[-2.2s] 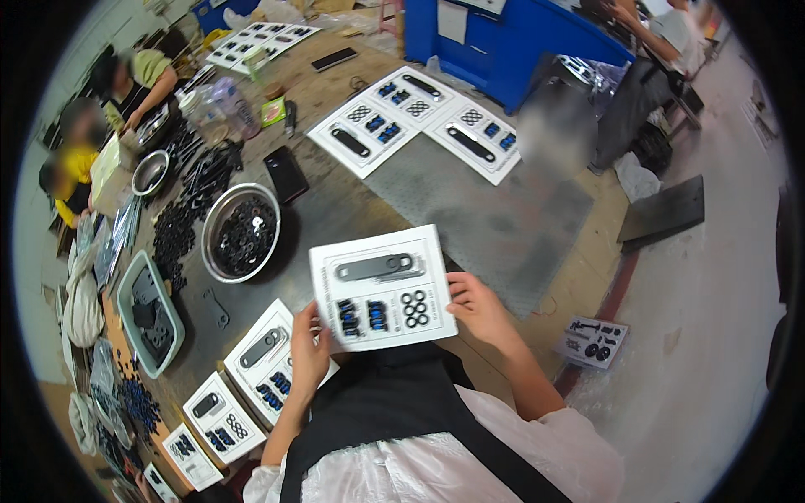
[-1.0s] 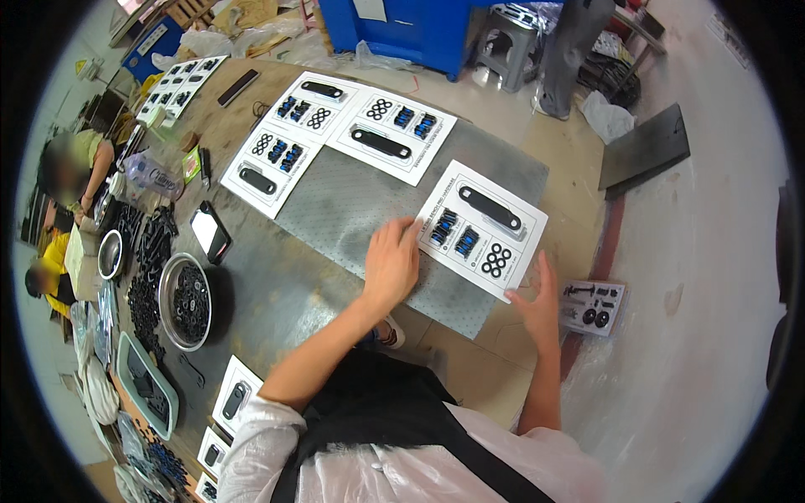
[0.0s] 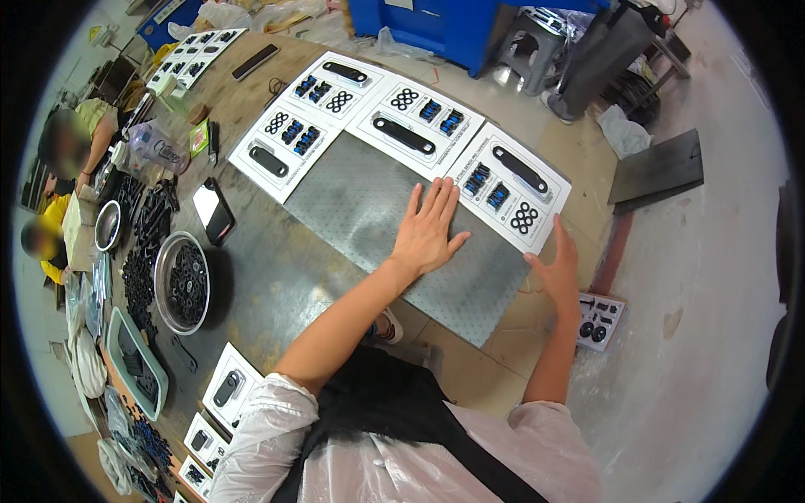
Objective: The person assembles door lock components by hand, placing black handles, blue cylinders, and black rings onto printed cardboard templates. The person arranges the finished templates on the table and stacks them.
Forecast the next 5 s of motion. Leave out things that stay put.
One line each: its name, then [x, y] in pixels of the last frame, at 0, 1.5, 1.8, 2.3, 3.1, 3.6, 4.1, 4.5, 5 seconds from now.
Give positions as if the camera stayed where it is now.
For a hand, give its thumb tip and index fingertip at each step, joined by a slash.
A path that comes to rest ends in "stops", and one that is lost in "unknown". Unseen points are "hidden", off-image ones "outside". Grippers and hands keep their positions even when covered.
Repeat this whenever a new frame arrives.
white cardboard template with handle, bolts and rings: [231, 386] [231, 386] [247, 393] [253, 391] [343, 286] [378, 229] [360, 220] [355, 210] [354, 201]
left hand: [468, 231]/[455, 187] [381, 327]/[365, 282] [223, 418]/[213, 412] [251, 434]/[245, 430] [294, 325]/[290, 314] [310, 217]/[312, 213] [310, 259]/[296, 235] [329, 263]/[306, 231] [336, 255]/[307, 221]
right hand: [529, 258]/[559, 217] [501, 256]/[523, 226] [302, 380]/[282, 350] [282, 373]/[271, 352] [413, 276]/[405, 259] [443, 266]/[439, 246] [429, 273]/[429, 238] [417, 260]/[413, 227] [416, 254]/[414, 220]

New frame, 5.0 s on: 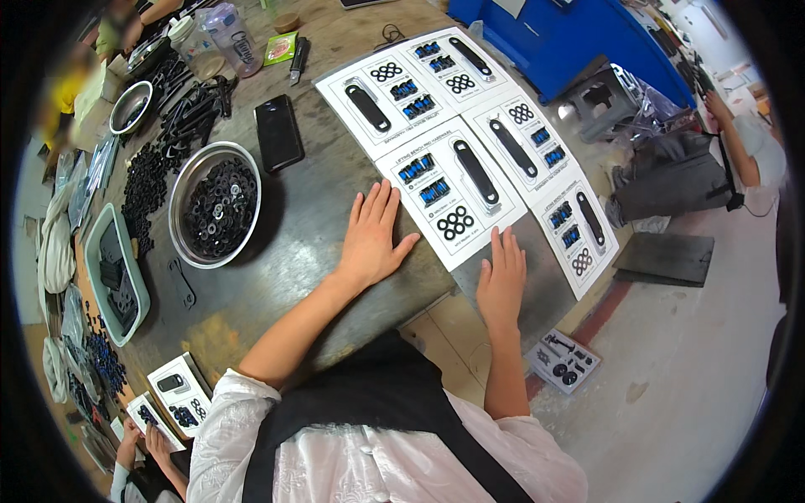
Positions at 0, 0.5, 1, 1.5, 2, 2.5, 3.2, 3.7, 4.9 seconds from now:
white cardboard template with handle, bolts and rings: [181, 395] [181, 395] [181, 395] [181, 395] [197, 389] [206, 386] [451, 316] [515, 303] [520, 288]
left hand: [413, 235]/[395, 190] [417, 235]/[399, 189] [400, 262]/[385, 214] [169, 393]/[158, 392] [179, 408]/[173, 400] [187, 410]/[177, 397] [372, 292]/[388, 269] [467, 265]/[483, 247] [460, 309]/[474, 274]
right hand: [487, 262]/[499, 231] [490, 260]/[501, 229] [490, 255]/[503, 226] [259, 374]/[243, 361] [223, 386]/[224, 377] [243, 380]/[244, 373] [498, 354]/[500, 344] [529, 347]/[531, 341] [539, 340]/[545, 324]

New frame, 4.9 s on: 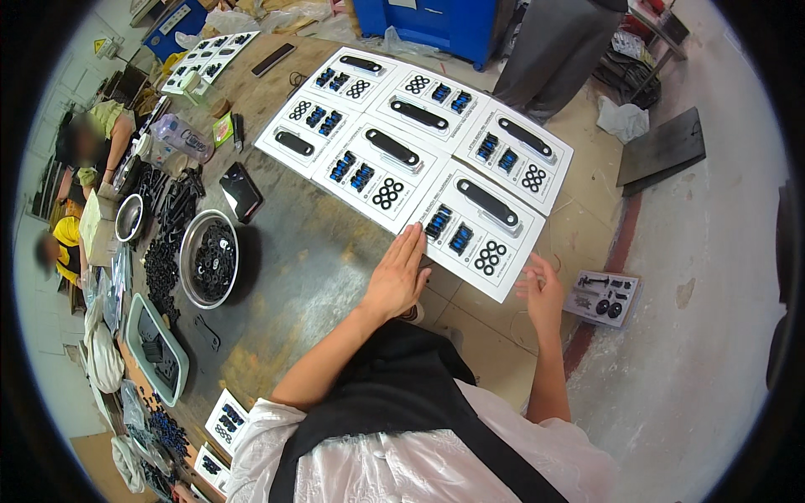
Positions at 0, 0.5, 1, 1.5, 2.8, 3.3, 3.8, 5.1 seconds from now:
white cardboard template with handle, bolts and rings: [229, 421] [229, 421] [229, 421] [253, 420] [314, 280] [307, 267] [303, 268] [290, 277]
left hand: [427, 269]/[424, 233] [431, 267]/[425, 230] [356, 328]/[342, 299] [231, 450]/[229, 450] [290, 334]/[280, 326] [285, 328]/[275, 314] [268, 397]/[261, 386] [230, 496]/[229, 493]
right hand: [530, 273]/[531, 255] [531, 272]/[530, 253] [512, 257]/[505, 238] [278, 410]/[269, 405] [364, 238]/[358, 242] [336, 239]/[321, 235] [312, 284]/[293, 284] [277, 432]/[272, 438]

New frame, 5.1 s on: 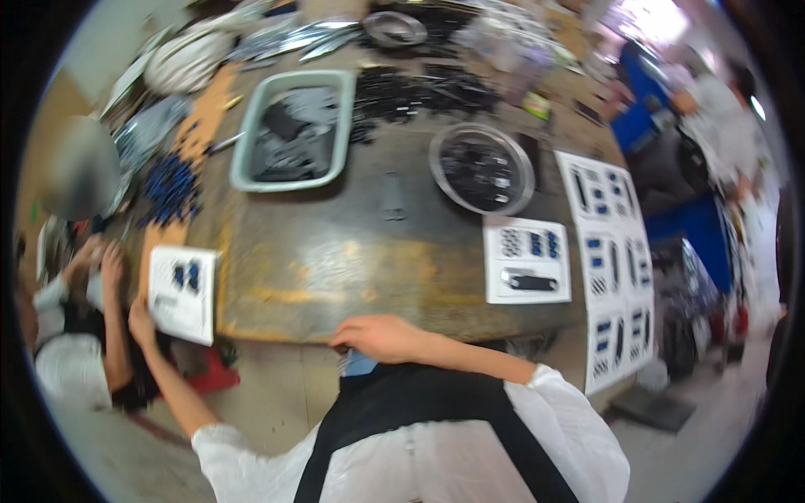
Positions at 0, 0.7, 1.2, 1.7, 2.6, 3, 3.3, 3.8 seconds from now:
white cardboard template with bolts and hex keys: [182, 293] [188, 290] [183, 290] [207, 289] [411, 301] stops
left hand: [142, 297]/[143, 292] [154, 297]/[155, 294] [154, 298]/[153, 290] [167, 302]/[164, 288] [349, 317]/[346, 299] [350, 320]/[347, 304] [349, 321]/[346, 309] [325, 306]/[326, 298]
right hand: [358, 342]/[340, 341] [233, 308]/[230, 293] [224, 311]/[213, 296] [261, 303]/[245, 287] [480, 309]/[471, 295] [492, 253]/[485, 242] [465, 192]/[464, 169] [485, 180]/[488, 174]

